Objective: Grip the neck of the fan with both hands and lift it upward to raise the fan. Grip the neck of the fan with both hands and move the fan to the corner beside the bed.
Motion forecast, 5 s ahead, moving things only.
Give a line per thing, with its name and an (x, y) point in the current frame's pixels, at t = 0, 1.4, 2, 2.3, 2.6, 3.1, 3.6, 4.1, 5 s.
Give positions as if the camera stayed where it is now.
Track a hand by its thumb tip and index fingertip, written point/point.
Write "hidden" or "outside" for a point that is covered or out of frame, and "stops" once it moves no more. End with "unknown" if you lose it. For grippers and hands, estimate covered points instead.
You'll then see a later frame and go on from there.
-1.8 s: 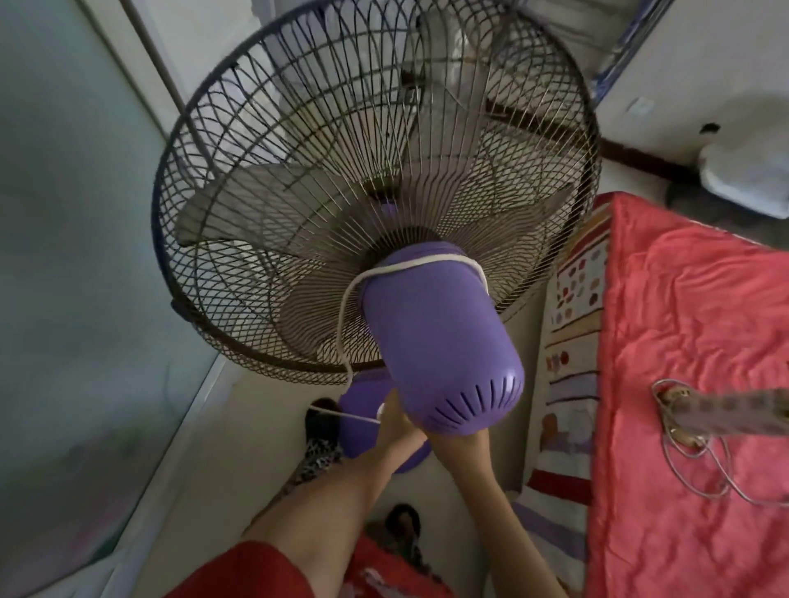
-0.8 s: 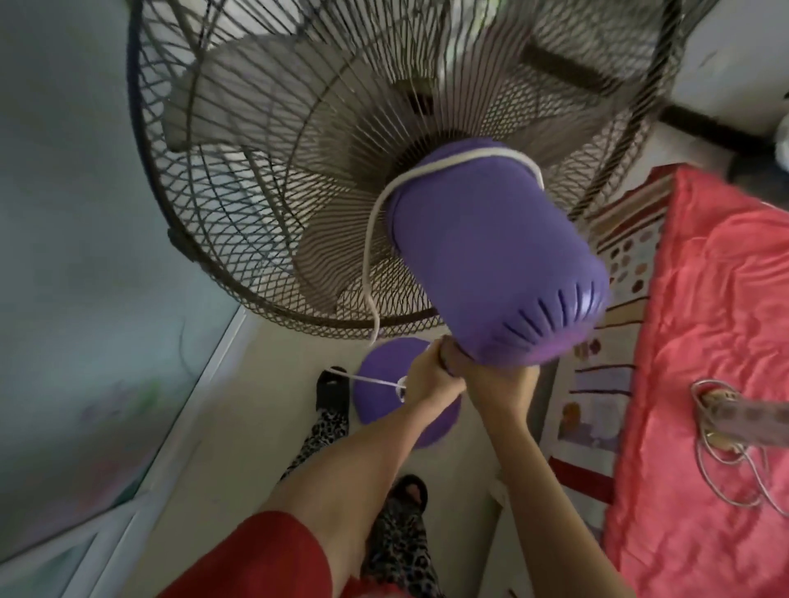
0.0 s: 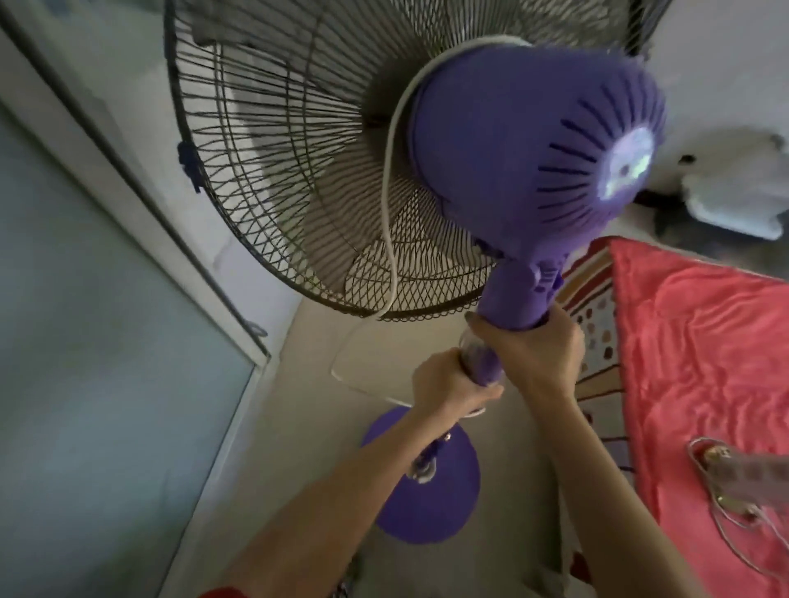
purple pedestal fan: (487, 173) outside outside outside outside outside outside outside outside
left hand: (504, 383)/(472, 374) outside outside outside outside outside outside outside outside
right hand: (468, 314)/(510, 322) outside outside outside outside outside outside outside outside

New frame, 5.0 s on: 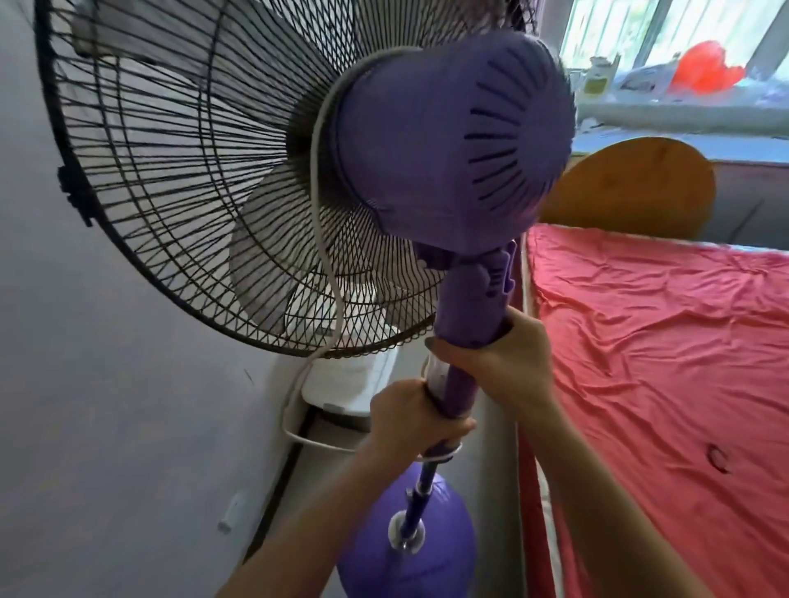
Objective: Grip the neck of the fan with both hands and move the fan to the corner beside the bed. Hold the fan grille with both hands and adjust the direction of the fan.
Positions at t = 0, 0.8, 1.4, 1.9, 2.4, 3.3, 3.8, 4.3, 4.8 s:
purple pedestal fan: (419, 191) (417, 213) (432, 220) (434, 248) (433, 260) (426, 274) (430, 273) (421, 262) (421, 262)
left hand: (478, 418)/(429, 409) (462, 343)/(436, 347) (454, 332)/(434, 326) (453, 354)/(435, 348) (449, 364)/(432, 358) (450, 382)/(432, 378) (448, 374)/(437, 375) (397, 356)/(396, 345) (356, 246)/(354, 225)
right hand: (427, 341)/(465, 334) (425, 282)/(453, 283) (423, 282)/(446, 283) (426, 311)/(445, 310) (424, 320)/(444, 319) (422, 339)/(447, 339) (426, 343)/(446, 333) (464, 329)/(461, 309) (480, 232)/(473, 206)

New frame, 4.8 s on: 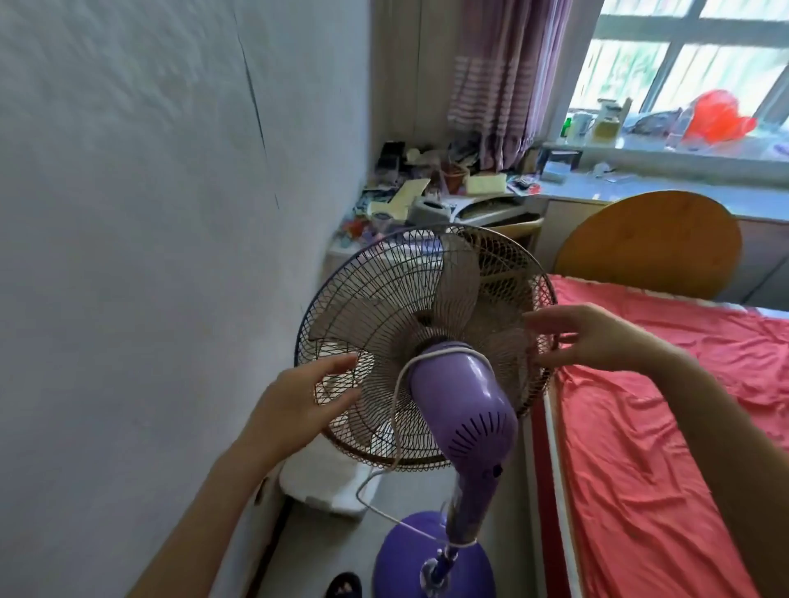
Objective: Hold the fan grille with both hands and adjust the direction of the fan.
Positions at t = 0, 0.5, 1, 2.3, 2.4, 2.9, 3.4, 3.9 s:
left hand: (359, 393)/(357, 355) (362, 371)/(292, 309) (365, 372)/(317, 314) (356, 421)/(314, 344) (356, 429)/(311, 354) (353, 421)/(314, 362) (358, 413)/(320, 351) (349, 398)/(299, 341)
right hand: (537, 369)/(522, 322) (508, 337)/(532, 258) (514, 340)/(536, 264) (511, 374)/(564, 320) (509, 374)/(563, 324) (519, 376)/(565, 330) (524, 380)/(568, 331) (526, 363)/(589, 323)

